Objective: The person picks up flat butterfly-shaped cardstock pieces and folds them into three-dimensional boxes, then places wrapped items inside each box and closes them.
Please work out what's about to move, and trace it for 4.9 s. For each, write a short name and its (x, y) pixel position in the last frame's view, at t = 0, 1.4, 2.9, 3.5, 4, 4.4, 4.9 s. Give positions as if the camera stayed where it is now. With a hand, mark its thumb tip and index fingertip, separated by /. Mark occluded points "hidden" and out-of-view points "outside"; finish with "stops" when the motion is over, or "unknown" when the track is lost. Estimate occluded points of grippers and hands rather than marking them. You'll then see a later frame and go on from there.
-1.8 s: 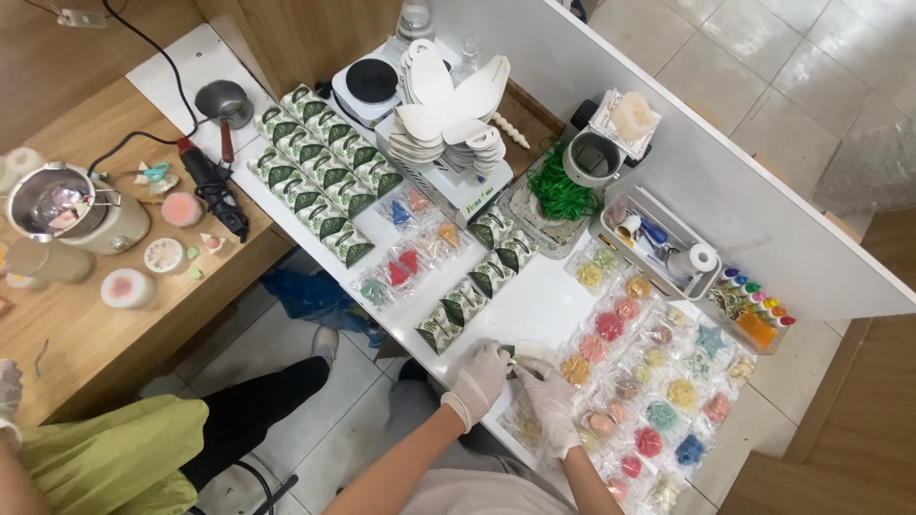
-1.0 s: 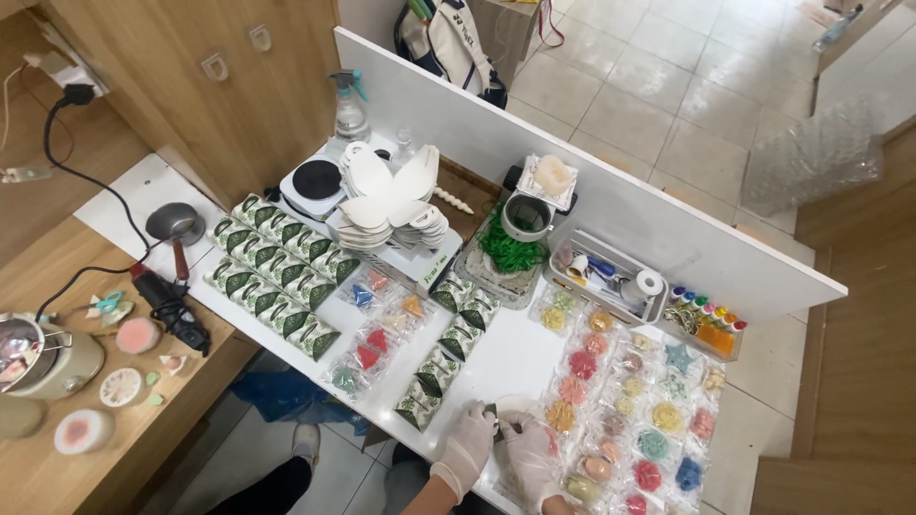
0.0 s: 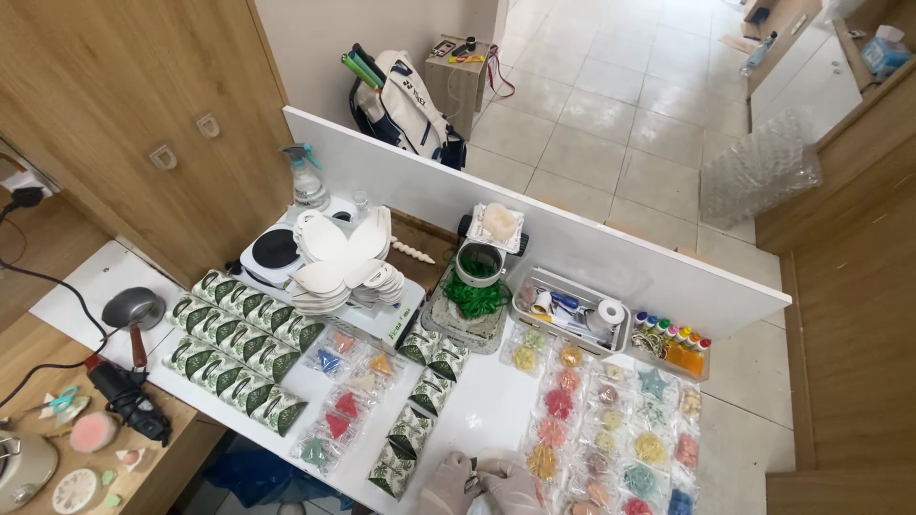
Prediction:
green leaf-patterned cardstock box: (477, 469) (484, 468) (480, 488) (471, 485) (467, 487) (461, 484) (479, 469)
left hand: (473, 487)/(463, 460) (477, 483)/(475, 468) (483, 499)/(479, 477) (468, 493)/(463, 485) (468, 507)/(458, 478) outside/(430, 498) outside/(424, 513)
right hand: (483, 478)/(484, 472) (498, 465)/(490, 464) (481, 486)/(482, 489) (479, 485)/(477, 480) (477, 489)/(480, 471) (477, 475)/(471, 467) (500, 469)/(494, 457)

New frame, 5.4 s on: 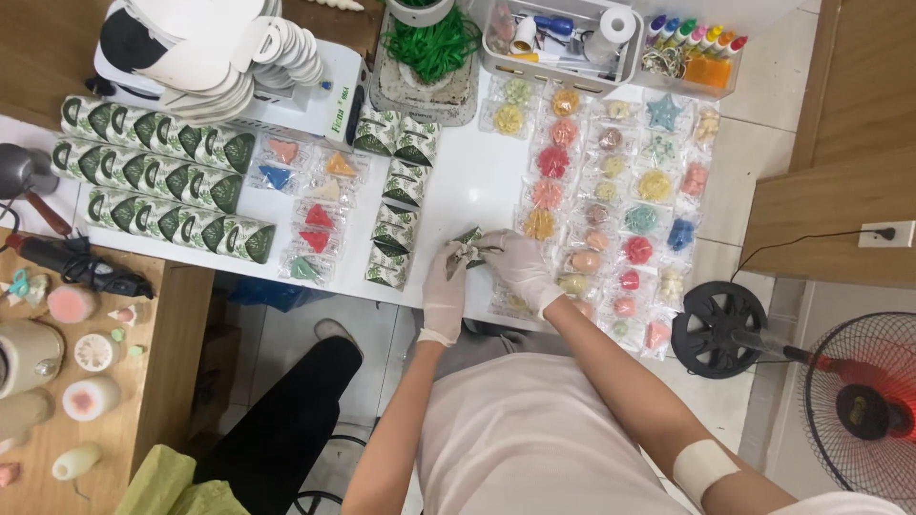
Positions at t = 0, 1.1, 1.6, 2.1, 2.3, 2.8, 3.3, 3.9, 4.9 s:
green leaf-patterned cardstock box: (468, 249) (467, 247) (471, 248) (472, 251) (474, 249) (484, 242) (481, 240) (481, 244) (473, 153)
left hand: (463, 265)/(458, 248) (473, 263)/(461, 245) (478, 261)/(467, 251) (475, 264)/(465, 252) (476, 261)/(466, 254) (469, 257)/(475, 248) (472, 263)/(480, 252) (476, 257)/(467, 252) (481, 351)/(461, 349)
right hand: (485, 254)/(477, 244) (480, 258)/(477, 248) (484, 258)/(480, 247) (489, 251)/(486, 247) (486, 251)/(486, 248) (488, 246)/(486, 240) (492, 245)/(490, 244) (502, 237)/(505, 231) (488, 152)/(486, 142)

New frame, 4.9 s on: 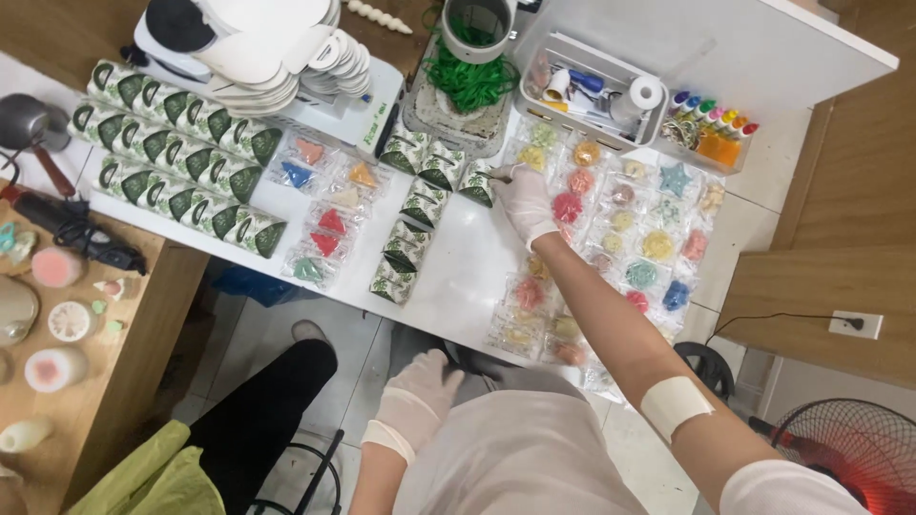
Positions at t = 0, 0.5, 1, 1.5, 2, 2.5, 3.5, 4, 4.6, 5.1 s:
butterfly-shaped cardstock box, white inside and leaf-patterned outside: (261, 29) (261, 29) (255, 22) (248, 16) outside (234, 3) (455, 300) (457, 290) (439, 307) (456, 275)
yellow flower-shaped item in clear wrap: (532, 157) (532, 157) (532, 157) (532, 157) (532, 157) (532, 157) (515, 172) (539, 191) (454, 285) (477, 275)
right hand: (493, 184)/(493, 174) (498, 203)/(506, 180) (514, 216)/(522, 194) (503, 291)/(515, 274) (514, 292)/(515, 281) (549, 257)/(546, 246) (514, 178)/(524, 161) (538, 197)/(550, 195) (461, 290)/(471, 268) (484, 274)/(495, 272)

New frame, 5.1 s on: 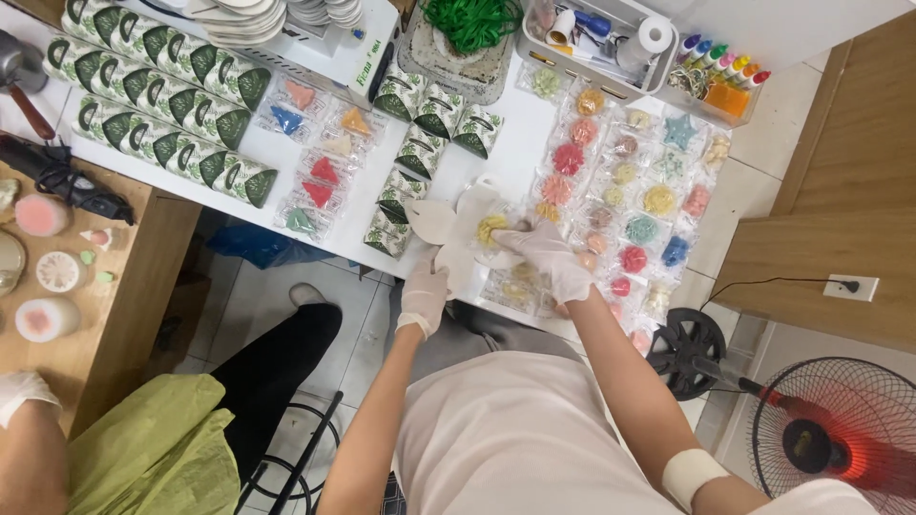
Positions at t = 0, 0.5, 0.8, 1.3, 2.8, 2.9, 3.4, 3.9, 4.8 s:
yellow flower-shaped item in clear wrap: (492, 230) (460, 239) (477, 243) hidden (451, 242) hidden hidden hidden hidden
left hand: (445, 271)/(442, 248) (440, 266)/(433, 249) (465, 272)/(443, 249) (463, 250)/(468, 223) (469, 266)/(437, 245) (473, 258)/(431, 228) (471, 256)/(446, 224) (474, 252)/(463, 227) (462, 246)/(460, 243)
right hand: (496, 232)/(506, 230) (461, 243)/(484, 226) (500, 223)/(513, 210) (488, 212)/(493, 213) (462, 241)/(464, 215) (476, 244)/(463, 219) (480, 253)/(469, 240) (470, 246)/(472, 245) (477, 233)/(483, 231)

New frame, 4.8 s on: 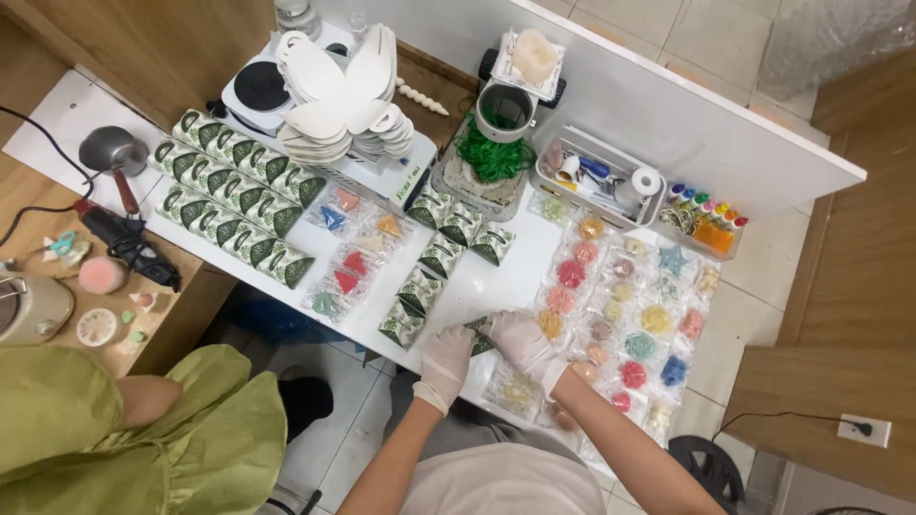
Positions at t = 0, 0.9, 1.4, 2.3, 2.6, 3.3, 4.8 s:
butterfly-shaped cardstock box, white inside and leaf-patterned outside: (478, 336) (469, 341) (473, 336) (478, 336) (474, 338) (492, 335) (496, 335)
left hand: (472, 343)/(470, 340) (457, 368)/(447, 346) (469, 357)/(467, 334) (471, 357)/(468, 347) (474, 366)/(457, 342) (462, 371)/(458, 356) (492, 346)/(491, 328)
right hand: (487, 332)/(492, 332) (484, 342)/(483, 337) (486, 345)/(481, 337) (487, 341)/(486, 323) (477, 358)/(470, 340) (510, 335)/(501, 333) (513, 336)/(521, 320)

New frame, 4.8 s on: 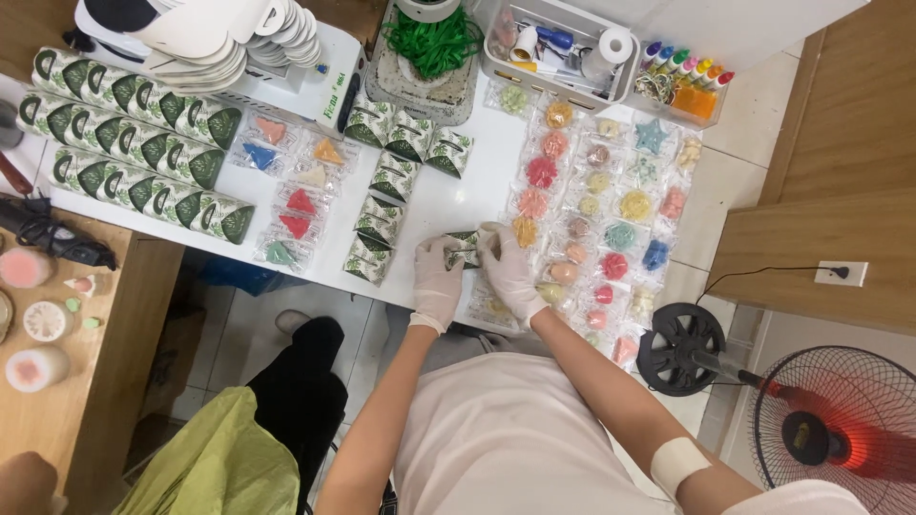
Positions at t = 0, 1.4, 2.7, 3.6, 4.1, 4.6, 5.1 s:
butterfly-shaped cardstock box, white inside and leaf-patterned outside: (464, 250) (416, 186) (416, 186) (413, 189) (412, 191) (418, 189) (413, 182)
left hand: (461, 263)/(456, 245) (381, 257)/(314, 204) (329, 186)/(304, 164) (368, 173)/(354, 146) (369, 176)/(358, 150) (373, 176)/(359, 147) (345, 211)/(333, 189)
right hand: (482, 248)/(488, 230) (425, 196)/(450, 173) (412, 208)/(441, 214) (403, 187)/(461, 160) (405, 193)/(459, 156) (414, 192)/(460, 159) (384, 232)/(396, 218)

